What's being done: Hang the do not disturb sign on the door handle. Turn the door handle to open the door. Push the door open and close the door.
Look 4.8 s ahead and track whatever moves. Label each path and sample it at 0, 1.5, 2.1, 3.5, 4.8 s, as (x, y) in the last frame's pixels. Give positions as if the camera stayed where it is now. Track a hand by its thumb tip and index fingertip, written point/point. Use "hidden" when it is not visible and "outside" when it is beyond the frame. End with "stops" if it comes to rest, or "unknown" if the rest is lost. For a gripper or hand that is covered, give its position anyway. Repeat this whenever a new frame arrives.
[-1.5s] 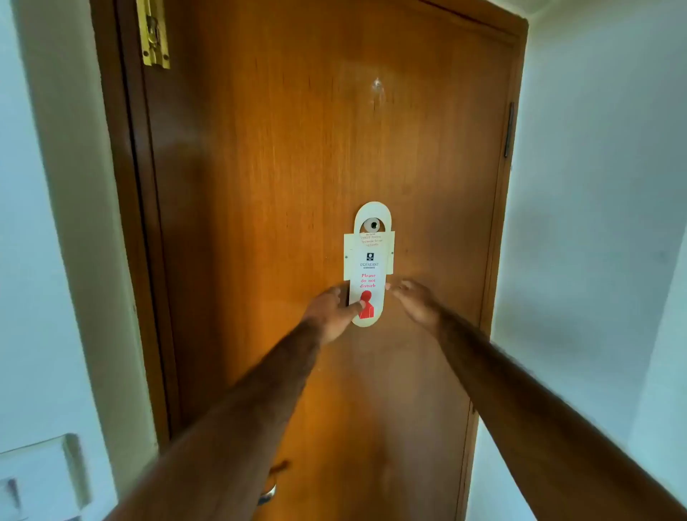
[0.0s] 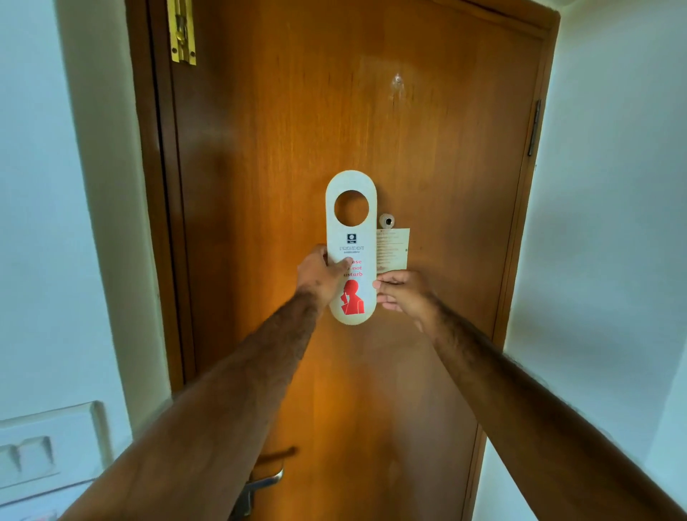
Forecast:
white do not disturb sign: (352, 248) (239, 332) (238, 331) (201, 422) (213, 506)
brown wooden door: (360, 333) (360, 333) (331, 328) (369, 376) (403, 418)
silver lever door handle: (264, 482) (246, 484) (241, 485) outside outside
left hand: (353, 259)/(338, 253) (233, 345)/(222, 340) (233, 348)/(218, 341) (184, 453)/(194, 429) (195, 520)/(211, 488)
right hand: (374, 285)/(374, 281) (224, 494)/(243, 492) (222, 487)/(236, 509) outside outside

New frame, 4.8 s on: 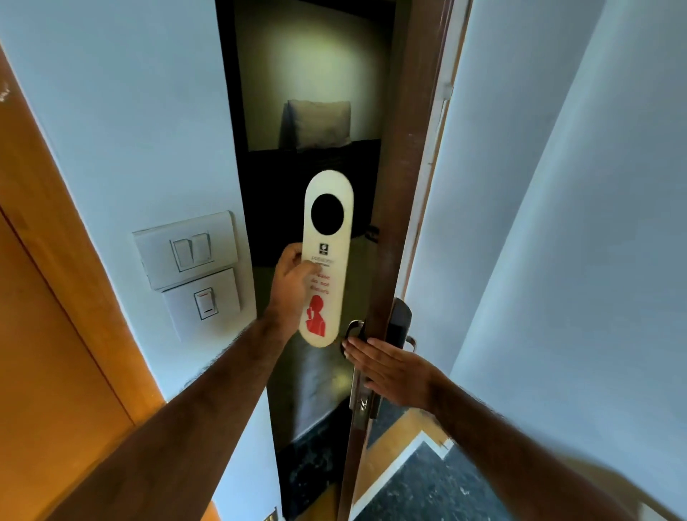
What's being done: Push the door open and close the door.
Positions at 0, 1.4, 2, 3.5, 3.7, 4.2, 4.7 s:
white do not disturb sign: (324, 260) (396, 355) (411, 394) hidden hidden hidden hidden
brown wooden door: (395, 226) (463, 253) (461, 252) (377, 240) (364, 246) (353, 212) (345, 195)
silver lever door handle: (410, 344) (410, 344) (410, 344) (410, 344) (352, 351) (326, 333) (305, 309)
left hand: (318, 266)/(316, 255) (379, 367)/(381, 363) (421, 413)/(419, 373) (363, 225)/(377, 187) (342, 235)/(371, 208) (321, 216)/(323, 176) (308, 196)/(287, 163)
right hand: (364, 376)/(350, 343) (441, 394)/(423, 371) (441, 391)/(423, 366) (376, 376)/(359, 352) (367, 354)/(362, 324) (336, 331)/(324, 310) (309, 313)/(302, 297)

